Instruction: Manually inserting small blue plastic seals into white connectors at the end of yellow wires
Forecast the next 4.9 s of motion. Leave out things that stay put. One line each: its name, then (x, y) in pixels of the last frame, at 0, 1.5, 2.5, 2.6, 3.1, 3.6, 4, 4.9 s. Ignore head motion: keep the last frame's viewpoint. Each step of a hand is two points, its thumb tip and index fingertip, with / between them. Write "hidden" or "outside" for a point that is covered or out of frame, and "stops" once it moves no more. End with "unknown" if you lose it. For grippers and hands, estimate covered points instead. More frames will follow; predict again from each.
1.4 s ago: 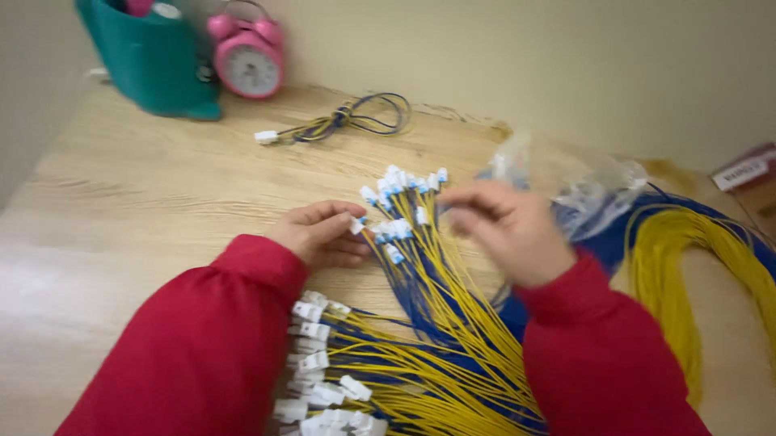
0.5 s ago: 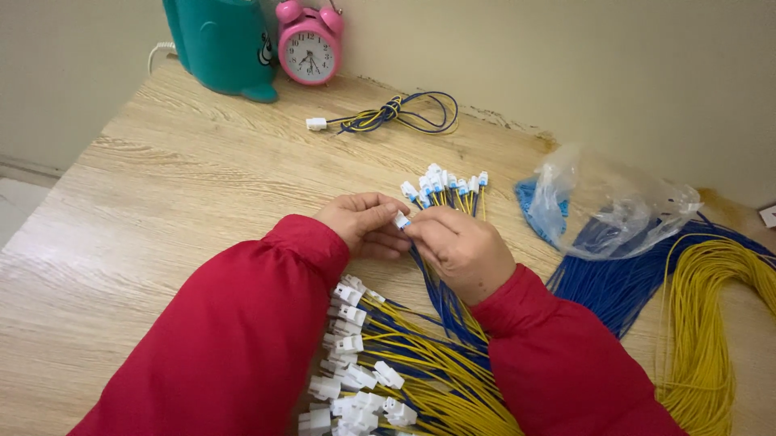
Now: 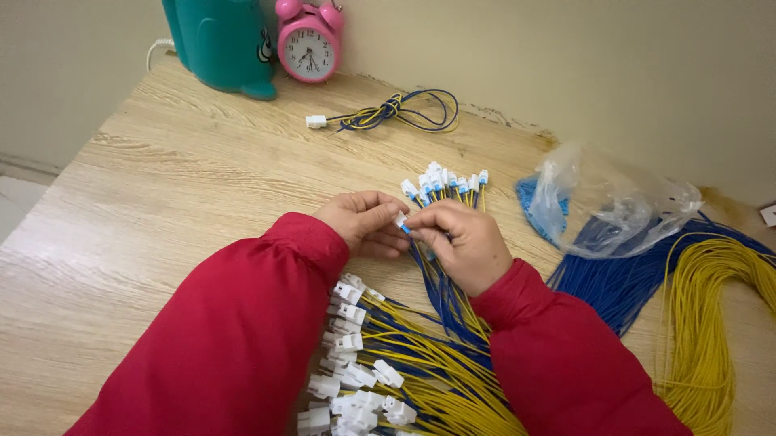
white connector with yellow and blue wires: (401, 220) (402, 224) (394, 211) (402, 219) (388, 203) stops
white connector with yellow and blue wires: hidden hidden (374, 296) (374, 297) (377, 260) (404, 239) (395, 233) (395, 234)
small blue plastic seal: (406, 229) (406, 230) (403, 221) (405, 222) (403, 215) (402, 209) stops
left hand: (397, 209)/(405, 211) (399, 215)/(407, 213) (398, 217)/(399, 200) (400, 222)/(401, 211) (407, 213)/(416, 221) (403, 244)/(410, 240) (393, 232)/(405, 233) (395, 232)/(405, 231)
right hand: (412, 226)/(408, 225) (406, 226)/(412, 207) (393, 309)/(411, 304) (397, 308)/(414, 305) (417, 285)/(426, 284) (458, 251)/(454, 247) (558, 230)/(558, 223) (557, 229)/(559, 216)

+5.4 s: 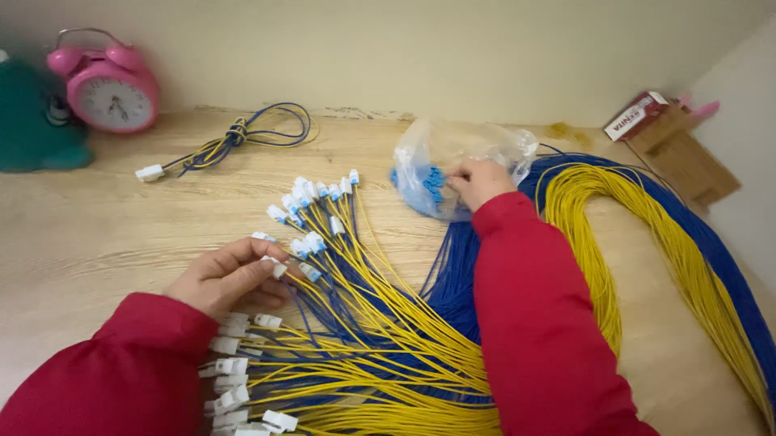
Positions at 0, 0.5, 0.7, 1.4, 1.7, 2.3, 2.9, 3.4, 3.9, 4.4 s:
small blue plastic seal: hidden hidden (283, 299) (283, 286) (282, 285) (283, 284) (284, 280) (281, 276) (282, 270) (296, 270)
left hand: (271, 266)/(287, 261) (275, 268)/(288, 256) (275, 269)/(290, 256) (276, 269)/(290, 258) (275, 269)/(289, 257) (275, 269)/(289, 256) (275, 272)/(286, 256) (274, 269)/(285, 257) (277, 267)/(285, 252) (289, 275)/(290, 254)
right hand: (449, 180)/(451, 176) (323, 258)/(310, 247) (289, 298)/(275, 289) (289, 289)/(283, 283) (287, 290)/(282, 281) (289, 291)/(290, 283) (286, 285)/(281, 264) (284, 278)/(285, 256) (281, 299)/(279, 291) (293, 341)/(316, 323)

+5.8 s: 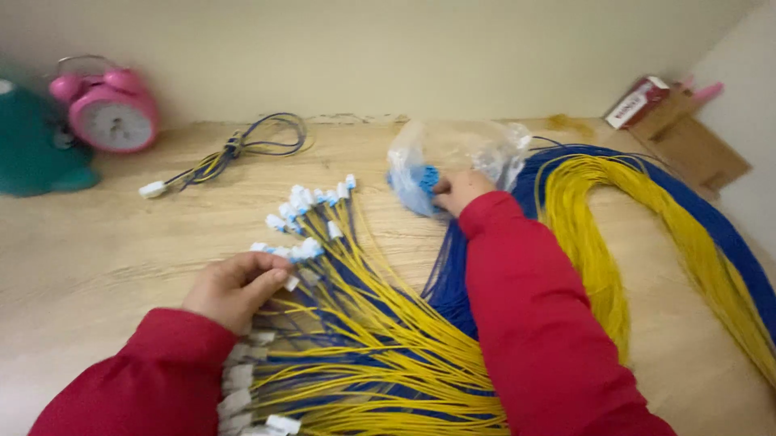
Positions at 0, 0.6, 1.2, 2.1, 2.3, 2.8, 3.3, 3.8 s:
right hand: (437, 197)/(435, 189) (438, 195)/(435, 189) (447, 157)/(443, 150) (301, 297)/(299, 295) (307, 303)/(310, 302) (294, 301)/(310, 300) (307, 310)/(309, 298) (306, 303)/(304, 293)

